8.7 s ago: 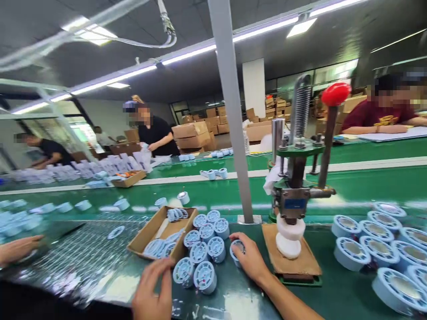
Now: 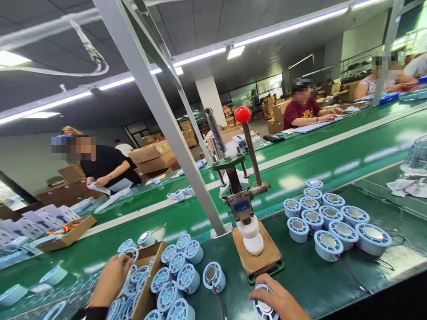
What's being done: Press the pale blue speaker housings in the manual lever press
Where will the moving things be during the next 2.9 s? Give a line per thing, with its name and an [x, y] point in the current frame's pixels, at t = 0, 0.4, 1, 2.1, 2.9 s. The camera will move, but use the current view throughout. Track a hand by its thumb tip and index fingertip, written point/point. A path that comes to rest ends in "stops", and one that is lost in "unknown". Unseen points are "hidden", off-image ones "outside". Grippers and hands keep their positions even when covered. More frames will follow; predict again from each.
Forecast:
pale blue speaker housing: hidden [275, 295] [280, 296] [256, 308] [235, 261]
pale blue slotted ring cover: [129, 256] [171, 269] [241, 291] [255, 303] [234, 259]

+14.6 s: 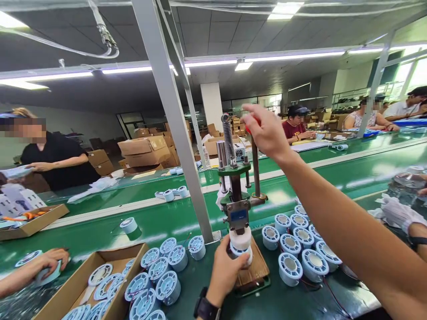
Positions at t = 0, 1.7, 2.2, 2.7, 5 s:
pale blue speaker housing: [240, 252] [249, 252] hidden hidden hidden
right hand: [249, 120]/[243, 114] [244, 259]/[254, 238] unknown

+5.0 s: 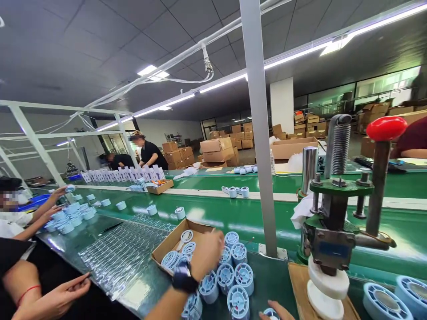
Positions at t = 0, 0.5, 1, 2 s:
pale blue slotted ring cover: hidden [191, 221] [212, 243] outside
left hand: [224, 244]/[222, 245] [195, 226]/[193, 227] unknown

